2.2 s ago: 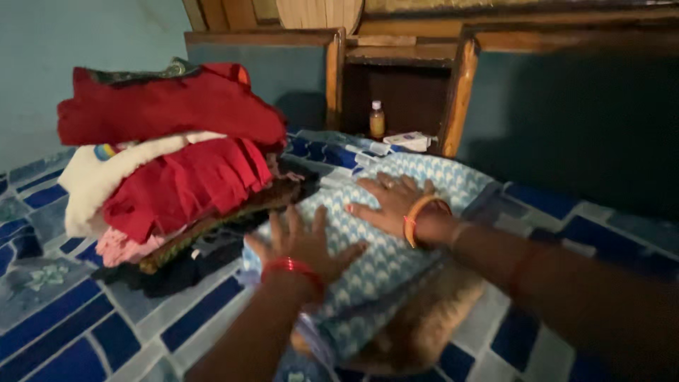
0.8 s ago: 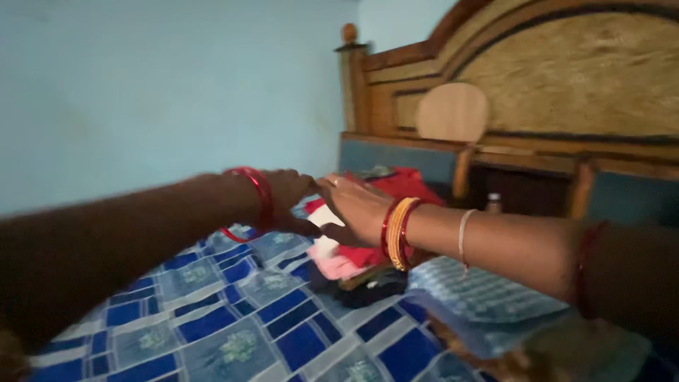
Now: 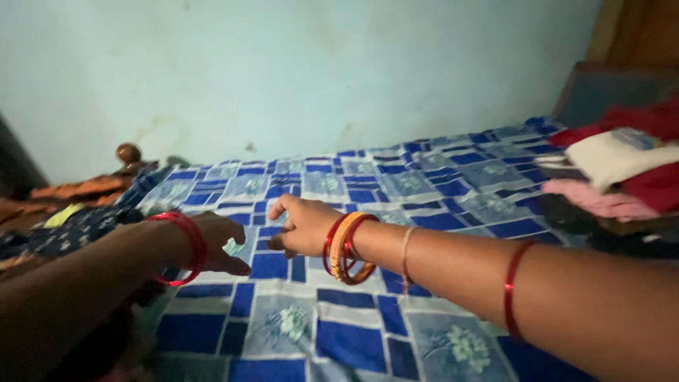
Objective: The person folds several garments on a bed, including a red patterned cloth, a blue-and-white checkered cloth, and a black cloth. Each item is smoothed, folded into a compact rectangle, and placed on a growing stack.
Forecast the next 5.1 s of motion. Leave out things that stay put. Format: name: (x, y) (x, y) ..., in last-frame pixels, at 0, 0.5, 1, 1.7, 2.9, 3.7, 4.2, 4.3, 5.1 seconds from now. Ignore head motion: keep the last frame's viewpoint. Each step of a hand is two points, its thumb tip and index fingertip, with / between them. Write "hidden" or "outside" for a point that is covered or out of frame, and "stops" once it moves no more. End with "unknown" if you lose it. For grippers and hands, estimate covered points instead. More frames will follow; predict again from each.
black cloth garment: hidden outside outside outside (438, 172) (468, 181) (470, 172) (468, 170) (424, 181)
left hand: (246, 272)/(239, 238) (95, 340)/(99, 308) (15, 348)/(33, 320) (102, 247)/(95, 254) (440, 73)/(418, 65) (291, 68)/(293, 73) (298, 43)/(288, 60) (294, 44)/(280, 66) (378, 14)/(382, 46)
right hand: (269, 245)/(274, 218) (128, 305)/(143, 270) (74, 327)/(89, 289) (114, 287)/(111, 267) (450, 70)/(463, 63) (542, 49)/(541, 46) (550, 14)/(546, 36) (554, 7)/(546, 37) (532, 62)/(533, 70)

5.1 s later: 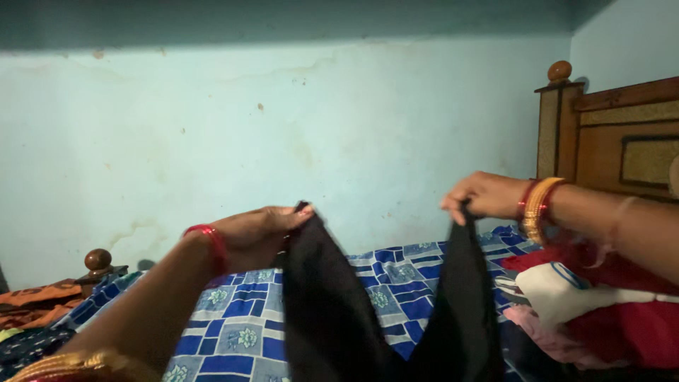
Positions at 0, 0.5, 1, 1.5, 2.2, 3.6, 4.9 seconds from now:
black cloth garment: (366, 345) (392, 307) (364, 298) (390, 283) (384, 253) (340, 25) (301, 138)
left hand: (311, 208)/(319, 225) (376, 177)/(386, 188) (323, 174)/(335, 176) (303, 224)/(310, 210) (291, 178)/(291, 165) outside (192, 98)/(191, 46)
right hand: (464, 216)/(465, 225) (382, 187)/(390, 180) (402, 294)/(396, 282) (453, 237)/(438, 231) (449, 167)/(450, 164) outside (375, 13)/(393, 34)

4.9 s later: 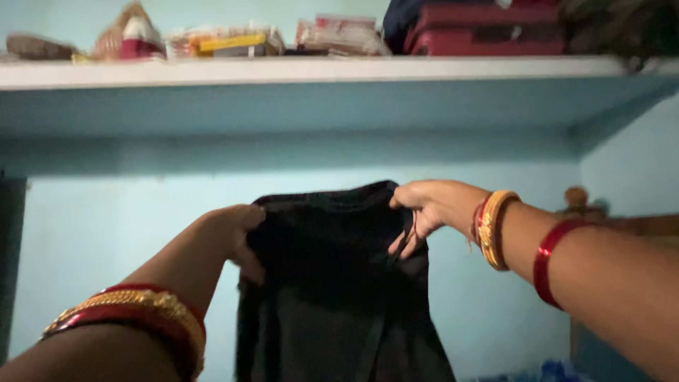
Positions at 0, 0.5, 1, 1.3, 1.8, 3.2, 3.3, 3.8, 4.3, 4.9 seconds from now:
black cloth garment: (337, 302) (345, 252) (328, 345) outside outside outside outside outside outside outside
left hand: (252, 272)/(256, 228) (274, 152)/(235, 126) (236, 225)/(243, 250) (209, 381)/outside outside outside outside outside outside outside
right hand: (396, 205)/(411, 214) (395, 152)/(406, 154) (408, 218)/(410, 221) (444, 362)/(455, 378) outside outside outside outside outside outside

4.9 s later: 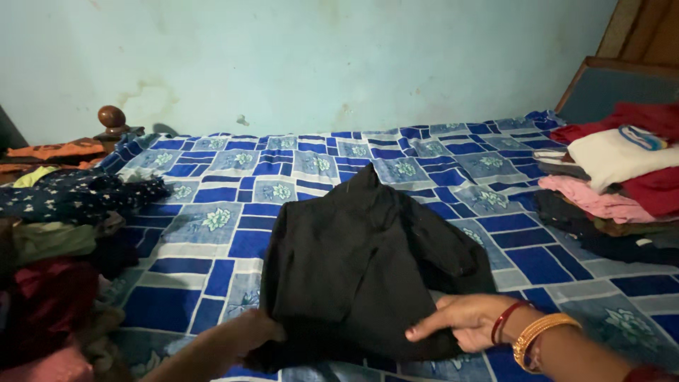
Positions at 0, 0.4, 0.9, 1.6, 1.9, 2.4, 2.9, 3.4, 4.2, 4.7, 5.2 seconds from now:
black cloth garment: (366, 276) (371, 216) (418, 103) (466, 12) outside outside outside outside outside outside outside
left hand: (279, 337)/(275, 333) (284, 187)/(297, 187) outside outside outside unknown
right hand: (415, 332)/(400, 316) (413, 190)/(387, 180) outside outside outside outside outside outside unknown

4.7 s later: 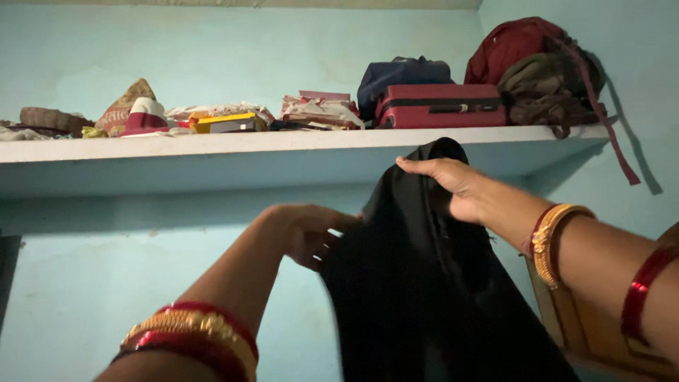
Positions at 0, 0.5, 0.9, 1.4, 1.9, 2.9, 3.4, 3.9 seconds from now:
black cloth garment: (430, 292) (426, 284) (431, 288) (423, 304) (408, 306) (394, 312) (409, 305) (378, 304)
left hand: (362, 220)/(359, 237) (346, 217)/(355, 212) (365, 209)/(373, 225) (353, 200)/(338, 220) (340, 211)/(336, 219) (349, 206)/(312, 179) (345, 182)/(306, 173) (344, 194)/(320, 146)
right hand: (403, 163)/(401, 176) (413, 186)/(410, 196) (419, 189)/(425, 198) (429, 208)/(463, 218) (435, 219)/(469, 224) (412, 208)/(428, 206) (403, 190)/(411, 174) (405, 201)/(403, 176)

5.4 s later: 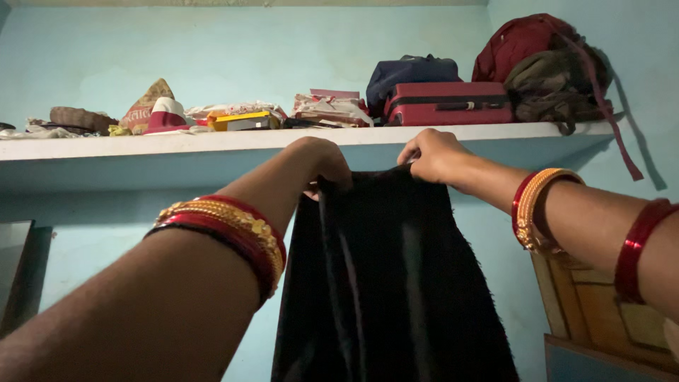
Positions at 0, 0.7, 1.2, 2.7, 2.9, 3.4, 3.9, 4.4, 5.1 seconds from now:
black cloth garment: (387, 286) (403, 287) (394, 338) outside outside outside outside outside outside
left hand: (347, 190)/(335, 189) (341, 198)/(335, 192) (332, 258)/(315, 241) outside outside outside outside outside outside
right hand: (414, 172)/(403, 164) (432, 174)/(419, 165) (406, 231)/(411, 221) outside outside outside outside outside outside

